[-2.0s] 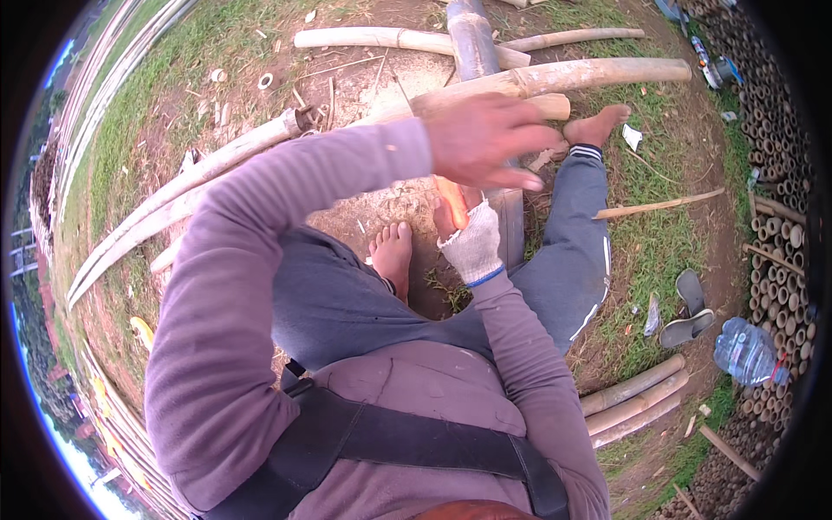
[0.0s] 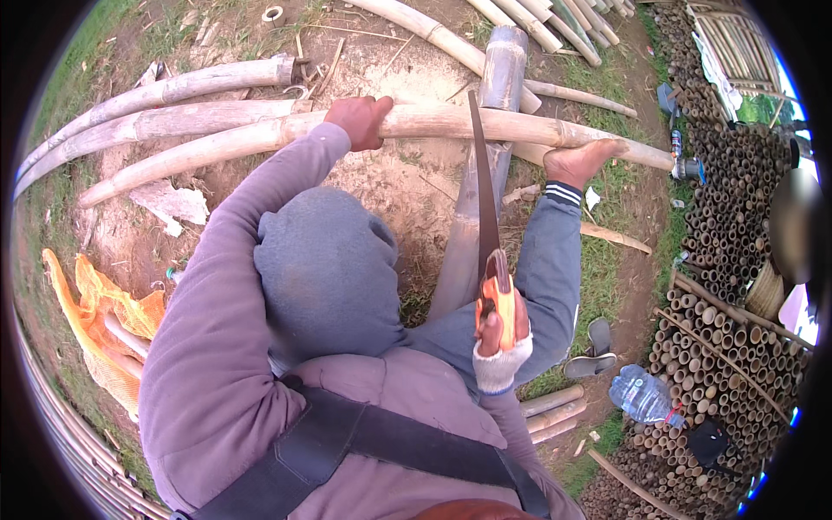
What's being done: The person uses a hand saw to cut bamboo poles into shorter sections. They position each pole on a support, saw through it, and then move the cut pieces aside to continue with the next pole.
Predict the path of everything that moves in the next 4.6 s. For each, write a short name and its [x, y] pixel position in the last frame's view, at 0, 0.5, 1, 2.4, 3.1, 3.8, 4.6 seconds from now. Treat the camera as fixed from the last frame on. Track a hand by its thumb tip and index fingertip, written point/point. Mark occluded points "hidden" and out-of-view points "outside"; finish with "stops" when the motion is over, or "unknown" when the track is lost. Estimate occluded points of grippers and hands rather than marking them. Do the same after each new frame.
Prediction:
hand saw with orange handle: [490, 240] [495, 209] [504, 159] [495, 248] [494, 176] [493, 125] [503, 205]
long bamboo pole: [293, 130] [298, 124] [313, 119] [299, 125] stops
right hand: [496, 293]/[507, 266] [503, 269]/[516, 246] [499, 208]/[512, 191] [498, 307]/[510, 281] [504, 225]/[517, 206] [499, 172]/[515, 162] [498, 253]/[506, 248]

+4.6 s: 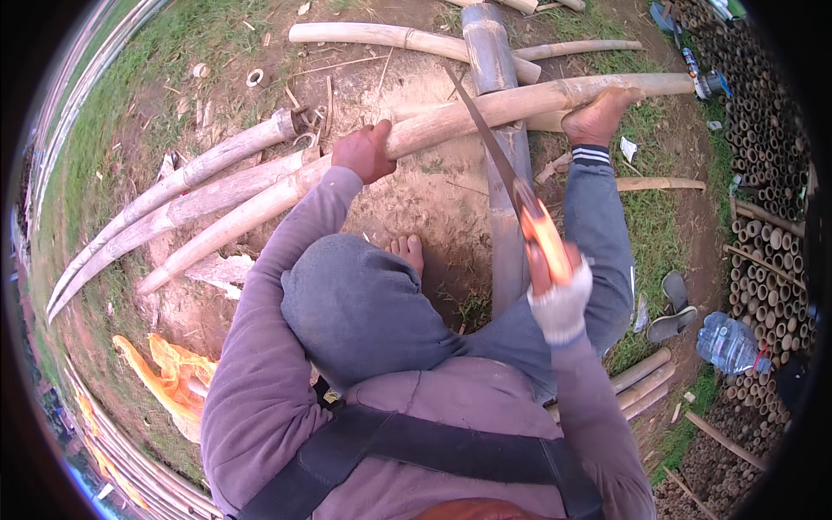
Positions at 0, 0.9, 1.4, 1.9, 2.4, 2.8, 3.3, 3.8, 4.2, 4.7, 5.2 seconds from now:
hand saw with orange handle: [515, 188] [514, 176] [485, 115] [485, 117] [482, 114] [522, 230] [513, 208] [495, 166] [472, 107] [483, 124] [508, 192]
right hand: [525, 240]/[533, 231] [516, 228]/[522, 223] [502, 163]/[511, 166] [504, 179]/[515, 184] [497, 159]/[509, 162] [538, 295]/[542, 290] [531, 268]/[538, 268] [522, 228]/[531, 228] [498, 161]/[507, 167] [502, 174]/[514, 178] [522, 240]/[530, 240]

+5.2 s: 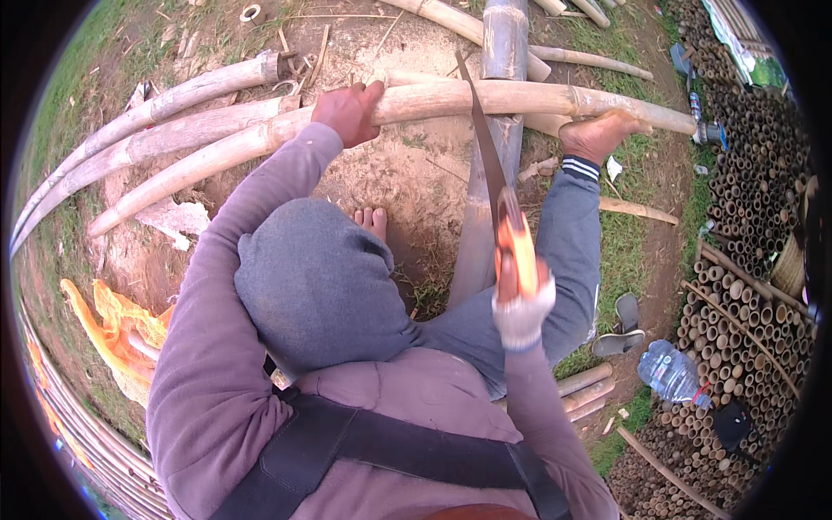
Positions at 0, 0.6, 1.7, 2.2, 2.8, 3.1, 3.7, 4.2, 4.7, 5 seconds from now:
hand saw with orange handle: [499, 188] [502, 173] [499, 225] [501, 234] [482, 101] [491, 154] [492, 156] [499, 123] [481, 101] [501, 219]
right hand: [503, 241]/[509, 242] [502, 231]/[508, 227] [500, 280]/[505, 275] [503, 292]/[510, 288] [485, 142]/[498, 139] [502, 222]/[522, 196] [505, 217]/[519, 193] [495, 168]/[506, 148] [492, 147]/[503, 133] [507, 272]/[522, 244]

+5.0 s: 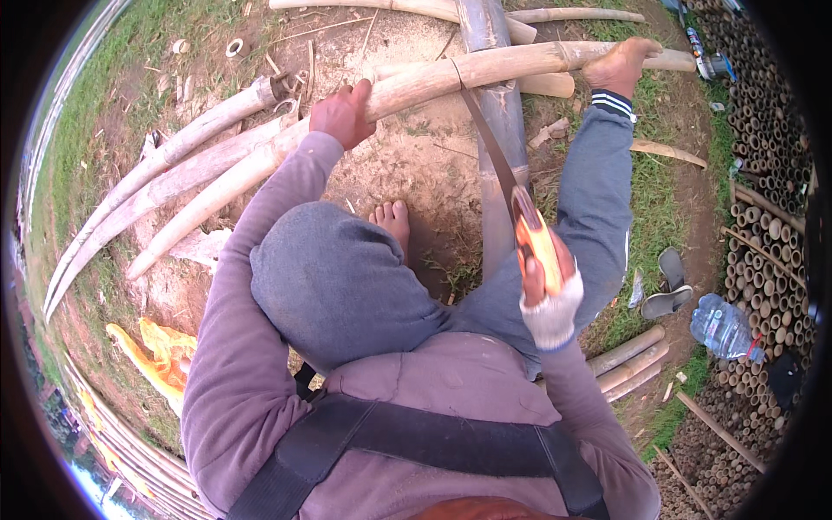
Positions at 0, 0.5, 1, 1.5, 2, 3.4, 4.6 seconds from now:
hand saw with orange handle: [511, 188] [512, 183] [504, 150] [505, 148] [495, 132] [587, 269] [587, 269]
long bamboo pole: [281, 149] [279, 148] [276, 147] [280, 142] [274, 147] [400, 134] [400, 134]
short cut bamboo section: hidden hidden hidden hidden hidden [714, 185] [599, 414]
left hand: [369, 122]/[361, 95] [368, 124]/[359, 95] [370, 117]/[363, 84] [364, 117]/[357, 83] [361, 114]/[355, 78] [573, 103]/[530, 109] [356, 80]/[358, 52]
right hand: [527, 241]/[539, 211] [530, 237]/[542, 208] [532, 207]/[540, 178] [532, 208]/[542, 179] [518, 189]/[527, 166] [622, 215]/[619, 208] [525, 421]/[530, 433]

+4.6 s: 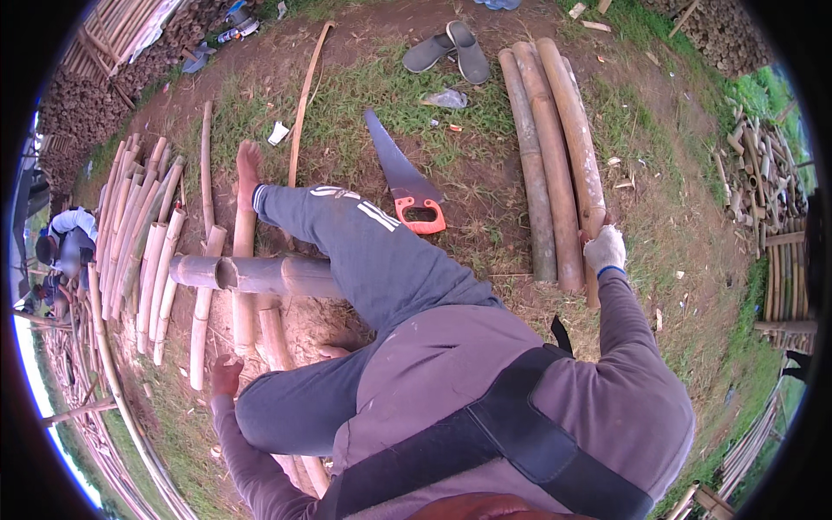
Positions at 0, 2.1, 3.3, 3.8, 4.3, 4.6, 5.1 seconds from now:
long bamboo pole: [276, 341] [243, 278] [247, 270] [240, 271] [241, 295] [247, 304] [243, 294]
short cut bamboo section: [577, 136] [477, 121] stops
flat bamboo measuring strip: [304, 104] [304, 104] [283, 116] [207, 248] [213, 269] [213, 275] [205, 206]
left hand: [242, 364]/[228, 357] [294, 392]/[267, 387] [308, 409]/[277, 414] stops
right hand: [581, 235]/[604, 224] [316, 171]/[323, 163] [292, 136]/[291, 146] [225, 279]/[225, 275] [235, 306]/[233, 298] [234, 312]/[237, 304] [236, 237]/[236, 232]

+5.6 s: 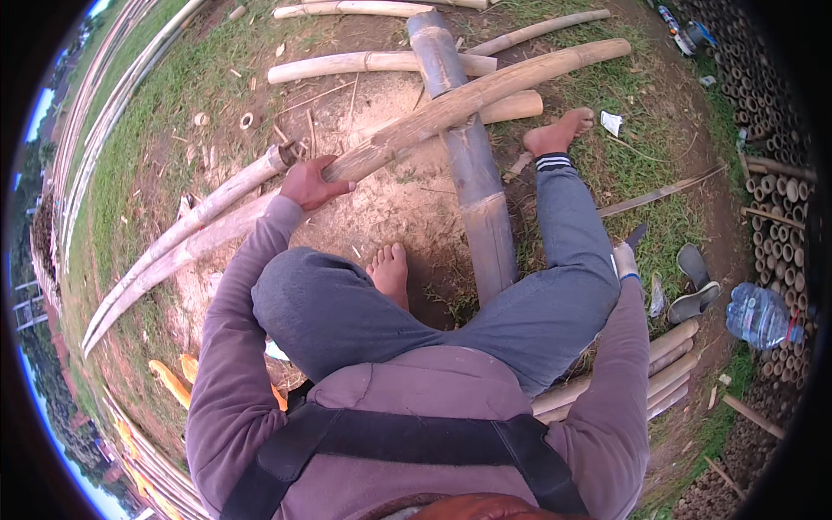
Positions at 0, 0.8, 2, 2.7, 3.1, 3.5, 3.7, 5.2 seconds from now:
hand saw with orange handle: [636, 237] [636, 237] [708, 193] [435, 179] [414, 182] [432, 172] [431, 176] [415, 144]
long bamboo pole: [462, 101] [469, 96] [435, 114] [441, 106] [459, 98] [454, 103] [449, 105] [435, 113]
left hand: [352, 188]/[333, 158] [326, 182]/[316, 142] [326, 176]/[324, 150] [337, 184]/[322, 149] [360, 132]/[353, 124] [380, 124]/[359, 136] [386, 120]/[358, 137] [324, 200]/[311, 163]
right hand: [576, 159]/[593, 156] [536, 122]/[586, 118] [654, 313]/[664, 295] [450, 245]/[461, 232] [437, 250]/[453, 218] [458, 241]/[463, 214] [455, 243]/[462, 215] [431, 214]/[442, 196]

